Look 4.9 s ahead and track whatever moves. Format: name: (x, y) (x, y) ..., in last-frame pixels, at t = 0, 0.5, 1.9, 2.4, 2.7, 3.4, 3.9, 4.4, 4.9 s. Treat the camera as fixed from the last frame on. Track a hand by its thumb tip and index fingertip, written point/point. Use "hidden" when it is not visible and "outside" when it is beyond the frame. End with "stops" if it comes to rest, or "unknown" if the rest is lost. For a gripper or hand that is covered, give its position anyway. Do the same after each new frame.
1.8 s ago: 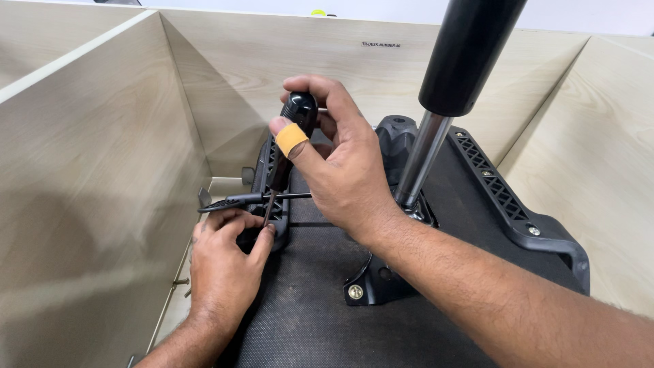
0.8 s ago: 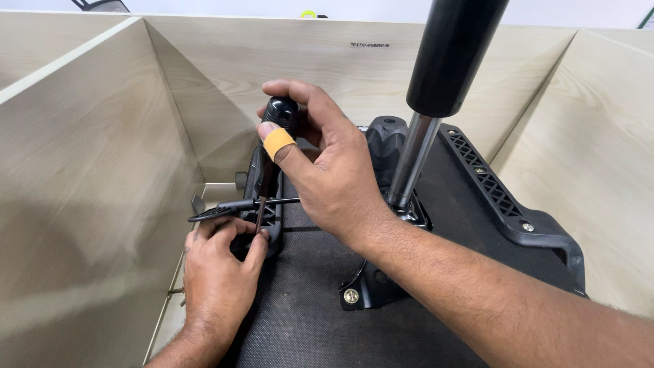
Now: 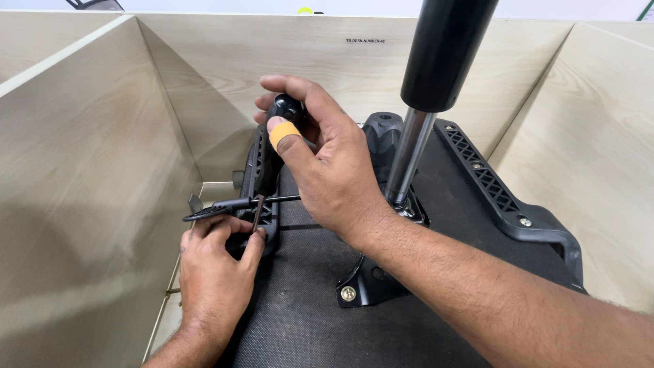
right hand: (275, 127)/(266, 85) (257, 133)/(262, 94) (255, 134)/(257, 95) (257, 132)/(259, 92) (260, 129)/(262, 91) (254, 131)/(258, 92) (255, 130)/(259, 91) (257, 130)/(260, 91) (269, 128)/(263, 84)

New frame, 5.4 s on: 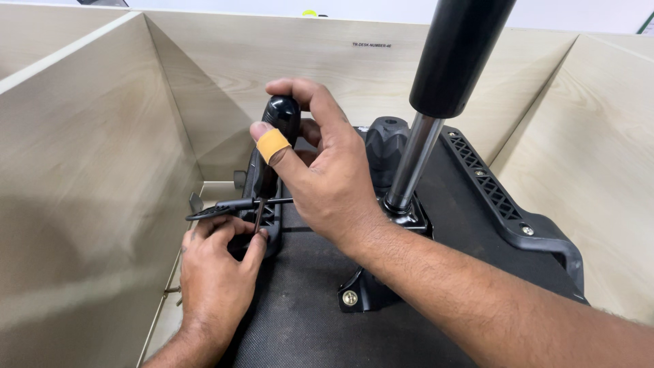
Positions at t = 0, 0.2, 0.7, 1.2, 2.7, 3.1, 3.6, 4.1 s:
right hand: (261, 137)/(270, 99) (248, 136)/(248, 99) (255, 142)/(258, 99) (252, 136)/(264, 99) (262, 126)/(263, 87) (266, 124)/(274, 93) (266, 124)/(270, 88) (273, 123)/(275, 88)

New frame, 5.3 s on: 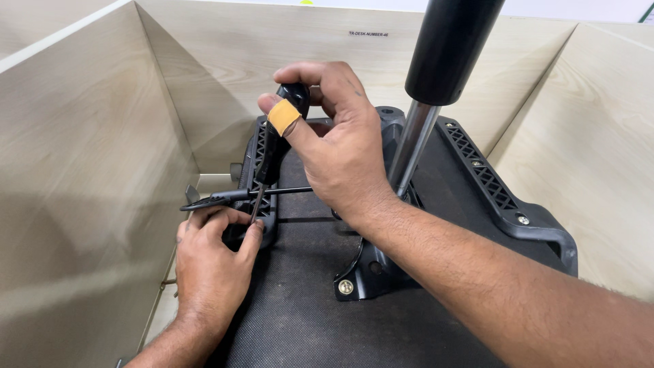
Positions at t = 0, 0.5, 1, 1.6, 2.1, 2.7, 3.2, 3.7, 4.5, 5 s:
black-handled screwdriver: (275, 151) (270, 151) (263, 157) (274, 151) (270, 151) (277, 155) (279, 155) (281, 156) (290, 152) (290, 156)
right hand: (267, 112)/(278, 83) (261, 109)/(270, 76) (257, 126)/(272, 86) (277, 112)/(294, 62) (276, 100)/(291, 50) (279, 113)/(296, 84) (288, 114)/(303, 90) (299, 99)/(295, 80) (318, 108)/(310, 81) (317, 113)/(308, 86)

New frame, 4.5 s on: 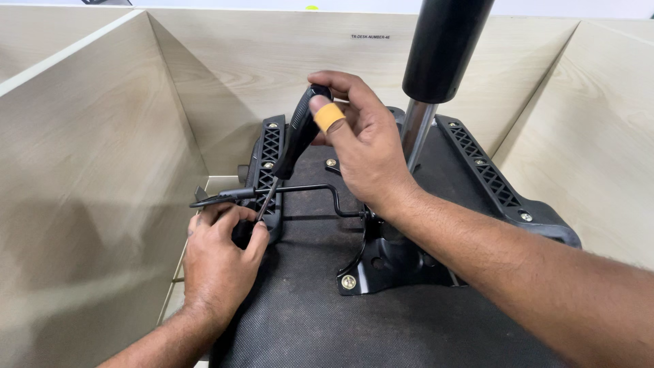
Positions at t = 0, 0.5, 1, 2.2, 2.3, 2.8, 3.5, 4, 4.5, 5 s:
right hand: (317, 108)/(310, 83) (316, 113)/(308, 88) (319, 111)/(315, 88) (319, 111)/(311, 89) (302, 122)/(307, 96) (317, 115)/(309, 90) (309, 115)/(312, 92) (298, 123)/(305, 90) (307, 115)/(306, 86) (300, 115)/(299, 83)

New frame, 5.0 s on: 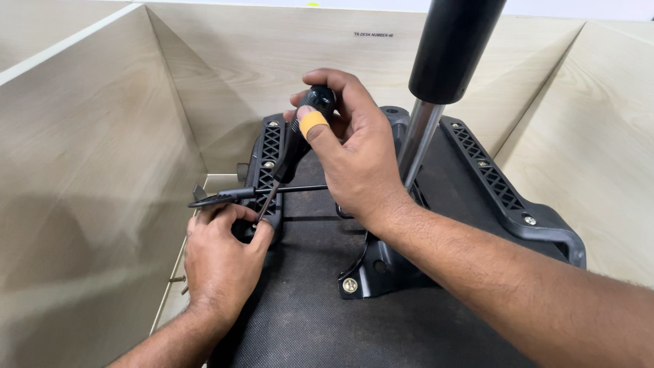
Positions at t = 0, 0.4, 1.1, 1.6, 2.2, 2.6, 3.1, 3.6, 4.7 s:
black-handled screwdriver: (291, 153) (289, 155) (292, 157) (299, 159) (304, 161) (302, 160) (334, 173) (335, 174) (322, 153)
left hand: (266, 227)/(251, 228) (267, 228)/(251, 227) (266, 227)/(250, 229) (268, 227)/(251, 227) (268, 224)/(256, 224) (268, 221)/(261, 213) (267, 221)/(263, 213) (271, 221)/(266, 214) (272, 214)/(267, 209)
right hand: (304, 115)/(303, 81) (293, 116)/(297, 86) (300, 108)/(293, 88) (305, 110)/(305, 98) (320, 113)/(312, 94) (319, 107)/(311, 89) (434, 141)/(355, 153) (438, 173)/(361, 173) (440, 184)/(363, 182)

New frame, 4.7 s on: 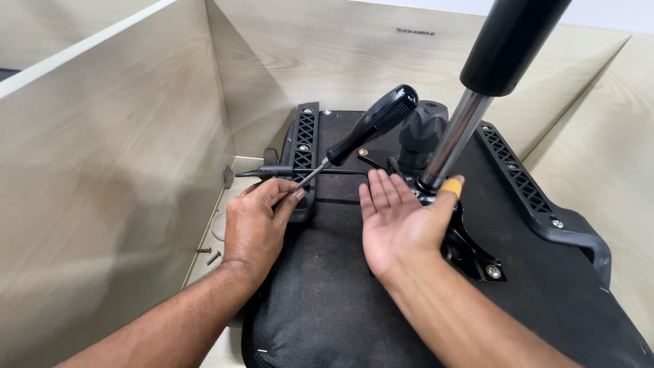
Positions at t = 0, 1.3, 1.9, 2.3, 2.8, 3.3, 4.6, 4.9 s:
black-handled screwdriver: (354, 140) (338, 138) (330, 139) (333, 136) (328, 131) stops
left hand: (301, 194)/(296, 189) (302, 210)/(285, 190) (294, 201)/(288, 193) (293, 201)/(286, 196) (293, 198)/(285, 193) (292, 199)/(285, 196) stops
right hand: (465, 180)/(388, 173) (347, 100)/(355, 81) (347, 102)/(351, 75) (344, 96)/(349, 76) (340, 88)/(345, 61) (336, 95)/(352, 65) (342, 97)/(353, 68) (343, 96)/(353, 68)

